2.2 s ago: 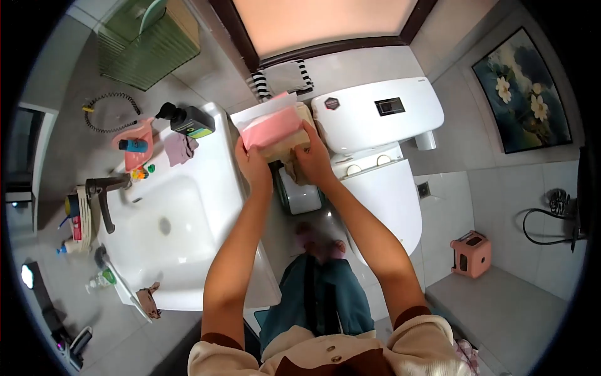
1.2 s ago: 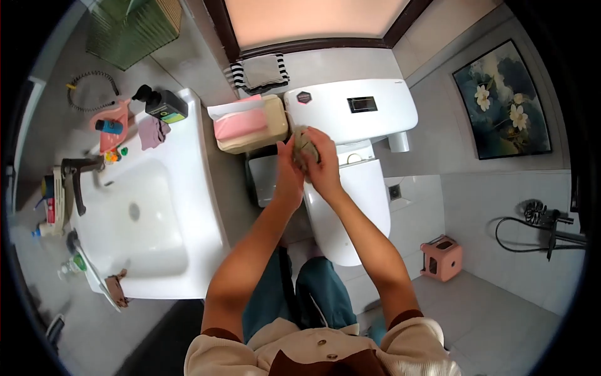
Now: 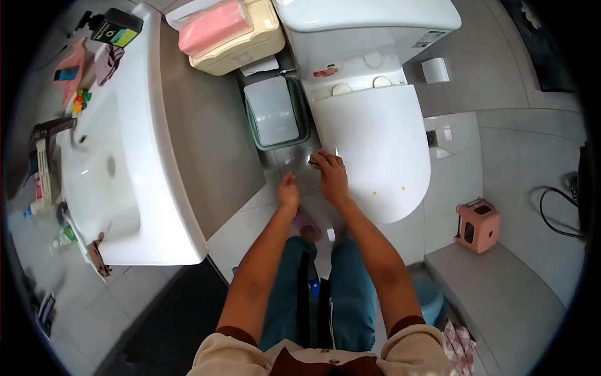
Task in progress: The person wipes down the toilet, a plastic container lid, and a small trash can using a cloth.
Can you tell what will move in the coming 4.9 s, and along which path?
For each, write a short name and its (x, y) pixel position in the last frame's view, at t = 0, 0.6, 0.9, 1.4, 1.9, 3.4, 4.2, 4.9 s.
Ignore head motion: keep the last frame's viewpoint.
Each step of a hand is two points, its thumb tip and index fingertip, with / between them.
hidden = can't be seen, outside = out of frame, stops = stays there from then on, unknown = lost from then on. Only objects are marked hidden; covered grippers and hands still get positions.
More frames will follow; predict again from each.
pale green cleaning cloth: (315, 161) (311, 154) (309, 156) (314, 170) (321, 181) (301, 169) (308, 181) (309, 187)
green trash can with white swing lid: (275, 113) (274, 110) (276, 113) (300, 178) (302, 194) (292, 185) stops
left hand: (293, 176)/(291, 172) (281, 143)/(282, 138) (285, 143)/(289, 142) (316, 202)/(317, 198) (290, 194)/(288, 188) (301, 201)/(280, 176) unknown
right hand: (324, 168)/(315, 155) (319, 160)/(309, 152) (321, 158)/(307, 153) (323, 171)/(313, 167) (328, 183)/(320, 178) (302, 170)/(300, 159) (311, 191)/(304, 183) (319, 198)/(307, 192)

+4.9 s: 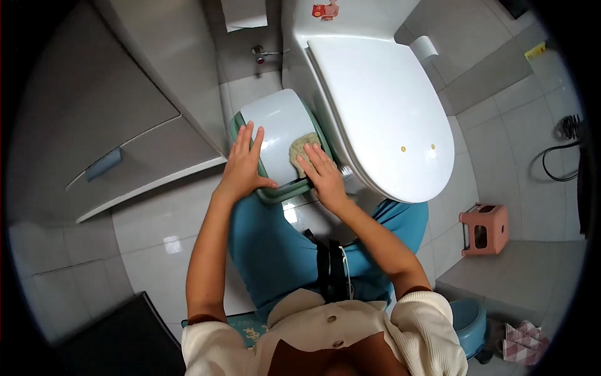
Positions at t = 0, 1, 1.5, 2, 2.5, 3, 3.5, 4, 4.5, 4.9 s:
pale green cleaning cloth: (302, 151) (310, 198) (294, 201) (311, 187) (317, 183) (322, 186) (328, 188) (322, 203) (321, 264) (290, 213)
green trash can with white swing lid: (281, 143) (282, 147) (279, 148) (276, 148) (278, 147) (275, 149) (276, 149) (280, 145) (262, 219) (258, 236)
left hand: (273, 184)/(262, 127) (282, 168)/(262, 129) (282, 168)/(261, 130) (280, 167)/(257, 130) (281, 166)/(259, 131) (278, 166)/(260, 132) (279, 162)/(259, 132) (257, 159)/(237, 152) (229, 241)/(216, 223) (252, 231)/(239, 208)
right hand: (316, 174)/(299, 155) (322, 213)/(307, 200) (301, 213)/(289, 200) (316, 197)/(305, 185) (325, 194)/(317, 178) (254, 207)/(248, 195) (336, 193)/(336, 175) (323, 196)/(331, 161) (318, 256)/(303, 244) (295, 205)/(286, 193)

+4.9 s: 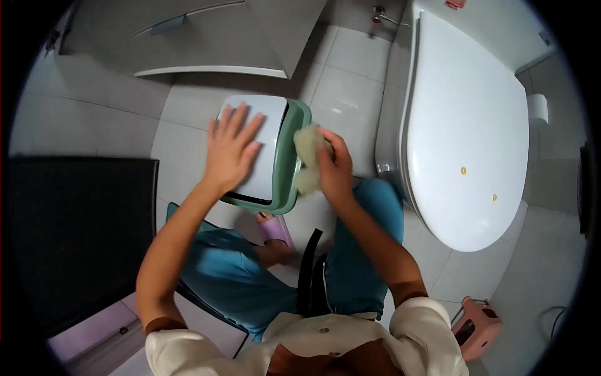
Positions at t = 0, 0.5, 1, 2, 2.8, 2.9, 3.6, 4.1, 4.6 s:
pale green cleaning cloth: (308, 155) (295, 105) (292, 119) (294, 118) (301, 186) (299, 183) (268, 121) (293, 144) (265, 163)
green trash can with white swing lid: (259, 152) (258, 155) (256, 153) (255, 153) (243, 169) (244, 167) (244, 164) (229, 171) (235, 177)
left hand: (257, 145)/(259, 116) (276, 143)/(278, 118) (271, 141)/(274, 116) (270, 141)/(270, 115) (253, 182)/(236, 146) unknown
right hand: (317, 150)/(317, 133) (298, 107)/(297, 90) (298, 129)/(293, 106) (299, 126)/(297, 103) (304, 193)/(303, 173) (304, 188)/(301, 169) (273, 124)/(265, 118) (297, 146)/(290, 132) (272, 172)/(262, 162)

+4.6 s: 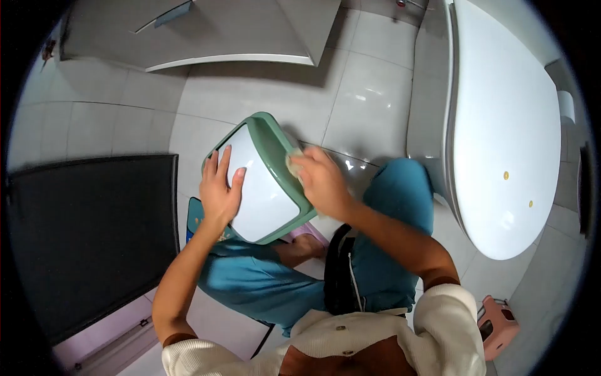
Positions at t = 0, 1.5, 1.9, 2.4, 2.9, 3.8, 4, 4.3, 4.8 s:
pale green cleaning cloth: (295, 163) (270, 156) (298, 177) (297, 186) (286, 193) (287, 92) (282, 87) (321, 181) (306, 104)
green trash can with white swing lid: (261, 179) (253, 176) (259, 176) (258, 182) (256, 180) (263, 158) (268, 157) (266, 157) (269, 163)
left hand: (242, 170)/(227, 146) (246, 176)/(230, 149) (245, 175)/(229, 149) (245, 173)/(228, 150) (248, 174)/(231, 148) (244, 181)/(222, 166) (279, 203)/(263, 157) (283, 201)/(271, 157) (287, 160)/(283, 130)
right hand: (303, 173)/(291, 161) (282, 175)/(265, 159) (302, 194)/(293, 172) (305, 208)/(292, 191) (299, 214)/(279, 208) (295, 108)/(285, 91) (291, 101)/(281, 88) (323, 194)/(317, 168) (311, 124)/(302, 99)

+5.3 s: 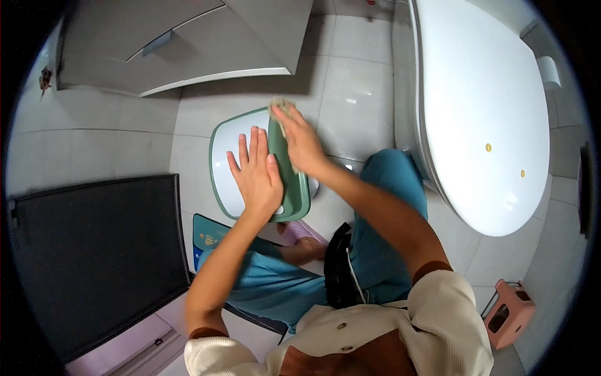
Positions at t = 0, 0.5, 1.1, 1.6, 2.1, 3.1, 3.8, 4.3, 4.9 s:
pale green cleaning cloth: (278, 107) (277, 130) (298, 190) (291, 153) (278, 137) (282, 165) (289, 190) (289, 176) (299, 186)
green trash can with white swing lid: (259, 164) (257, 161) (259, 161) (239, 181) (237, 172) (236, 173) (237, 174) (234, 173) (242, 177)
left hand: (271, 157)/(260, 131) (272, 157)/(244, 129) (278, 154)/(262, 129) (239, 165)/(237, 144) (245, 143)/(234, 132) (244, 141)/(227, 139) (245, 140)/(229, 140) (232, 132)/(216, 137) (224, 138)/(214, 145)
right hand: (291, 133)/(275, 112) (291, 156)/(273, 129) (304, 212)/(298, 184) (295, 149)/(285, 134) (287, 153)/(282, 133) (287, 182)/(282, 171) (299, 201)/(287, 193) (299, 189)/(286, 181) (302, 200)/(296, 190)

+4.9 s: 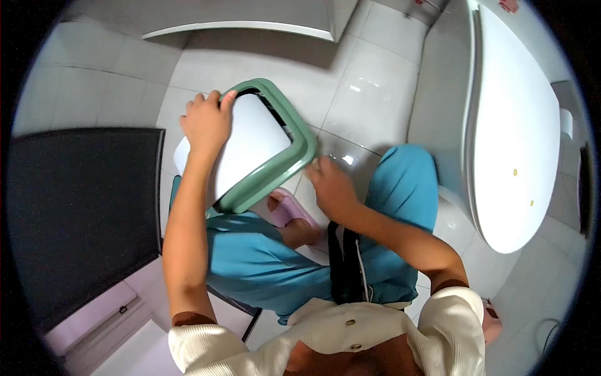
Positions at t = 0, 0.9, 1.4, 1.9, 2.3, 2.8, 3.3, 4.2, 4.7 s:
pale green cleaning cloth: (311, 166) (404, 117) (436, 108) (404, 115) (401, 81) (389, 81) (401, 42) (404, 34) (501, 107)
green trash can with white swing lid: (246, 146) (339, 115) (370, 102) (403, 64) (407, 36) (412, 40) (413, 13) (419, 7) outside
left hand: (233, 95)/(218, 101) (291, 80)/(280, 81) (336, 62)/(331, 58) (363, 28)/(345, 41) (375, 56)/(354, 28) (373, 42)/(372, 6) (374, 36)/(377, 14) (363, 51)/(369, 25) (456, 77)/(464, 58)
right hand: (312, 183)/(306, 171) (399, 129)/(405, 105) (431, 122)/(438, 97) (402, 150)/(398, 111) (397, 106)/(398, 72) (388, 103)/(389, 73) (393, 56)/(392, 37) (406, 54)/(409, 28) (506, 131)/(514, 104)

